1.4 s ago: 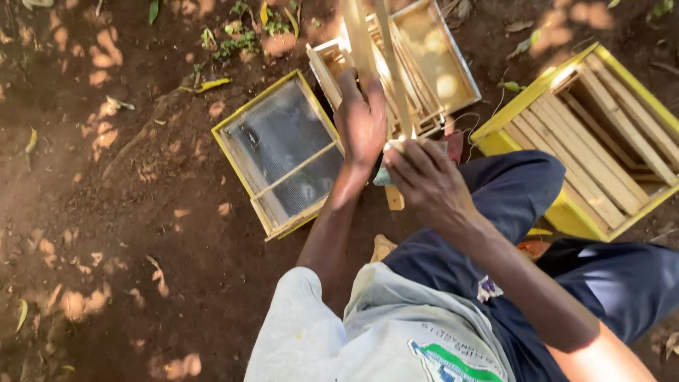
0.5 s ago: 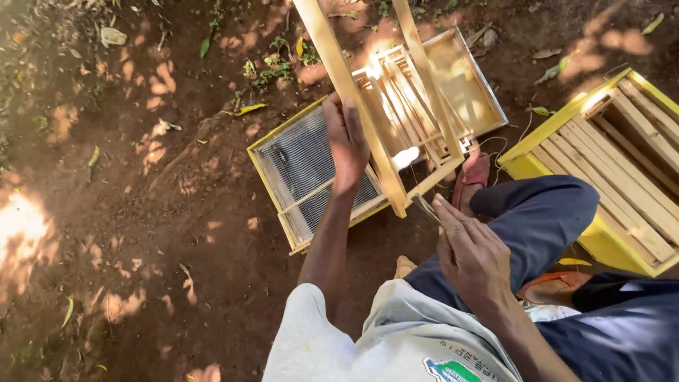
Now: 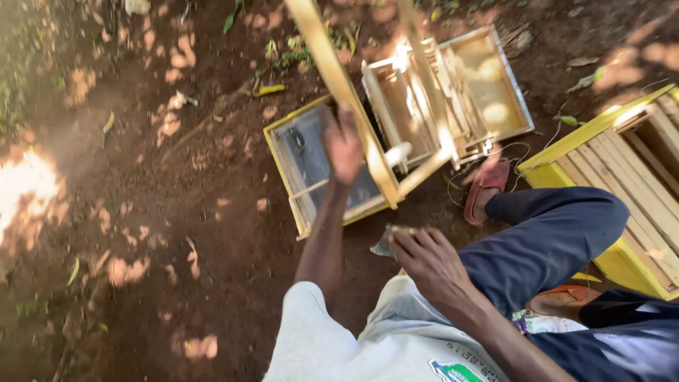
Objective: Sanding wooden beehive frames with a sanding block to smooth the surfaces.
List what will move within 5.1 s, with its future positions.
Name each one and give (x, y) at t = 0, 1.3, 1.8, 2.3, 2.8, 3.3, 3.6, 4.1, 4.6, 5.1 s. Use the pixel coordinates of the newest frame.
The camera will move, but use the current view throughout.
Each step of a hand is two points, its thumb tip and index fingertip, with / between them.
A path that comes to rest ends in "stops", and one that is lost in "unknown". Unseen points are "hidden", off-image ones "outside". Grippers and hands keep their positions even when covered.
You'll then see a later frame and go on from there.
wooden beehive frame: (371, 85) (349, 190) (397, 161) stops
wooden beehive frame: (665, 127) (665, 127) (665, 127) (665, 127) outside outside outside outside outside outside
dark green sanding block: (386, 244) (623, 246) outside outside outside outside outside outside outside outside
left hand: (338, 106)/(342, 101) (355, 207)/(352, 213) (356, 210)/(355, 210) (645, 150)/(642, 151) (677, 170)/outside (674, 165)/(671, 166) outside outside outside outside
right hand: (408, 254)/(391, 235) (629, 258)/(640, 315) outside outside outside outside outside outside outside outside

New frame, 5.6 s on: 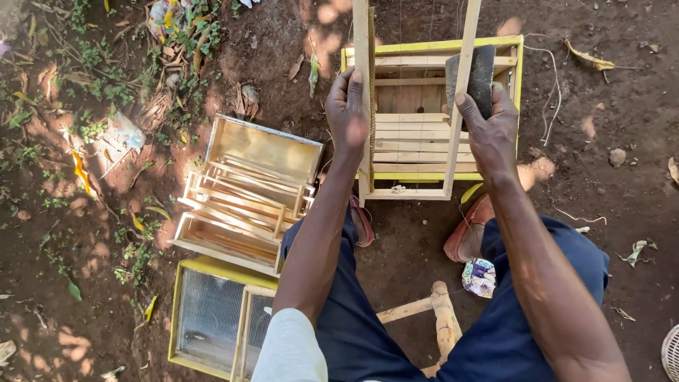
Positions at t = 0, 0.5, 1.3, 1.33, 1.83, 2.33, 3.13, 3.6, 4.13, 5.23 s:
wooden beehive frame: (414, 85) (430, 90) (396, 89) (397, 88) (398, 96) (391, 89) (421, 63) (369, 114) (357, 132) (346, 67)
dark green sanding block: (471, 83) (501, 66) (398, 232) (398, 232) (398, 232) (398, 232) (398, 232) (398, 232) (398, 232) (418, 94)
left hand: (357, 74)/(362, 66) (389, 76)/(382, 69) (352, 69)/(341, 56) (352, 71)/(342, 57) (350, 76)/(341, 65) (348, 72)/(338, 53) (365, 67)/(357, 59) (305, 78)/(305, 70) (281, 73)/(280, 92) (266, 72)/(272, 70)
right hand: (458, 91)/(465, 84) (494, 76)/(499, 72) (393, 168)/(392, 151) (389, 169)/(388, 151) (377, 174)/(375, 168) (397, 176)/(396, 176) (394, 173)/(396, 175) (425, 200)/(420, 189) (410, 244)/(424, 236) (449, 116)/(429, 95)

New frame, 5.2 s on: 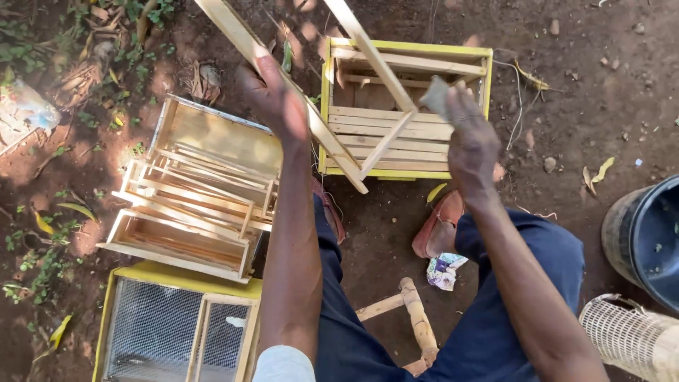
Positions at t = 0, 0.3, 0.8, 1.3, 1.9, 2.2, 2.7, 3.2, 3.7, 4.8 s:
wooden beehive frame: (324, 64) (327, 61) (323, 49) (320, 56) (336, 30) (377, 42) (375, 38) (396, 8) (357, 3) (378, 24)
dark green sanding block: (439, 99) (406, 113) (416, 104) (481, 75) (427, 131) (397, 129) (431, 127) (399, 139) (458, 110) (402, 146)
left hand: (264, 58)/(268, 56) (265, 50)/(276, 62) (268, 52)/(280, 73) (279, 68)/(294, 66) (290, 42)/(285, 36) (335, 51)/(327, 41) (354, 51)/(339, 43) (383, 59)/(371, 52) (327, 40)/(322, 30) (321, 44)/(328, 42)
right hand: (453, 122)/(438, 100) (421, 153)/(397, 130) (422, 152)/(404, 132) (471, 110)/(460, 75) (436, 146)/(428, 124) (399, 143)/(399, 137) (427, 143)/(434, 138) (405, 152)/(404, 146) (445, 134)/(456, 104) (397, 158)/(393, 141)

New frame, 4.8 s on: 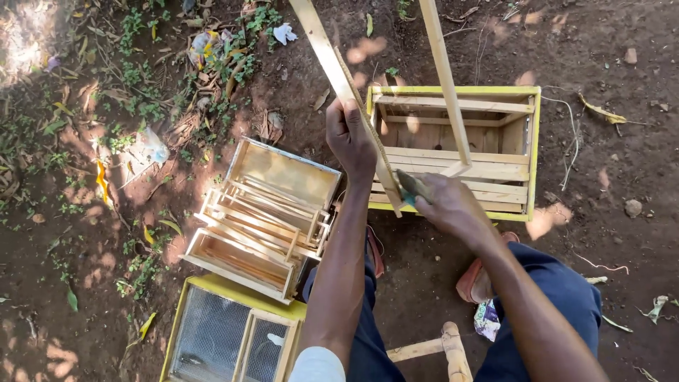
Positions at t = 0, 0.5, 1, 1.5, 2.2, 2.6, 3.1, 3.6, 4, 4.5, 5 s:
wooden beehive frame: (393, 85) (396, 93) (447, 119) (486, 172) (469, 173) (470, 148) (463, 149) (466, 151) (381, 90) (386, 73) (404, 72)
dark green sanding block: (412, 188) (431, 164) (580, 106) (491, 69) (610, 64) (576, 66) (548, 91) (537, 94) (574, 106) (564, 55) (558, 53)
left hand: (343, 103)/(351, 101) (344, 103)/(352, 101) (408, 116)/(406, 117) (460, 145)/(456, 125) (438, 144)/(437, 123) (446, 146)/(440, 130) (444, 155)/(436, 137) (431, 149)/(430, 132) (346, 109)/(354, 112) (350, 103)/(358, 116) (369, 98)/(371, 99)
right hand: (415, 199)/(414, 182) (440, 183)/(440, 169) (563, 120)/(587, 101) (496, 102)/(484, 84) (599, 100)/(618, 56) (591, 103)/(579, 66) (545, 108)/(536, 77) (522, 102)/(530, 73) (563, 112)/(569, 96) (551, 62)/(588, 27) (547, 61)/(573, 32)

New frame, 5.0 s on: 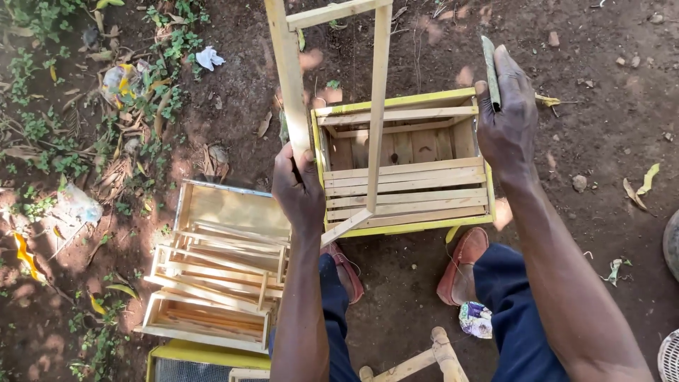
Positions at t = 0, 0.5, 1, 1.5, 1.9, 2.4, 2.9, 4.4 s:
wooden beehive frame: (337, 117) (333, 121) (343, 99) (342, 93) (341, 88) (332, 83) (281, 102) (387, 145)
dark green sanding block: (491, 73) (479, 82) (456, 89) (457, 86) (460, 82) (462, 67) (396, 164) (384, 232)
left hand: (304, 153)/(308, 149) (309, 156)/(300, 150) (328, 131)/(315, 125) (328, 126)/(313, 120) (326, 120)/(317, 114) (302, 111)/(298, 106) (248, 134)/(249, 130) (370, 146)/(356, 120)
right hand: (482, 83)/(501, 50) (468, 91)/(483, 61) (447, 95)/(458, 68) (448, 93)/(456, 66) (451, 89)/(459, 61) (451, 73)/(461, 50) (380, 164)/(378, 152) (390, 222)/(376, 216)

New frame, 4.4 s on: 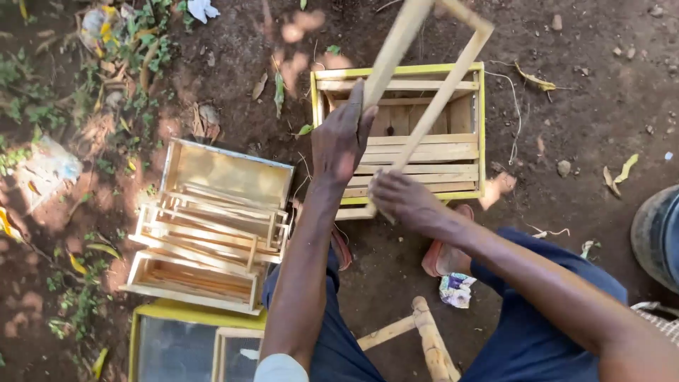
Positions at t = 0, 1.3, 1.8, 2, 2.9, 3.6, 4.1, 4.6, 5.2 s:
wooden beehive frame: (393, 111) (341, 92) (402, 133) (409, 142) (323, 94) (392, 127) (388, 124) (283, 102) (248, 128)
dark green sanding block: (381, 202) (440, 120) (514, 50) (520, 39) (453, 198) (460, 137) (448, 139) (397, 213) (341, 258)
left hand: (375, 111)/(363, 83) (309, 89)/(295, 67) (361, 105)/(360, 85) (371, 108)/(372, 91) (293, 97)/(312, 100) (347, 107)/(357, 112) (350, 98)/(353, 113) (268, 104)/(273, 92) (257, 97)/(283, 94)
right hand: (388, 192)/(374, 185) (461, 132)/(434, 115) (532, 37)/(530, 26) (535, 36)/(533, 25) (444, 205)/(451, 167) (473, 132)/(460, 115) (461, 140)/(449, 125) (425, 222)/(406, 200) (357, 274)/(335, 261)

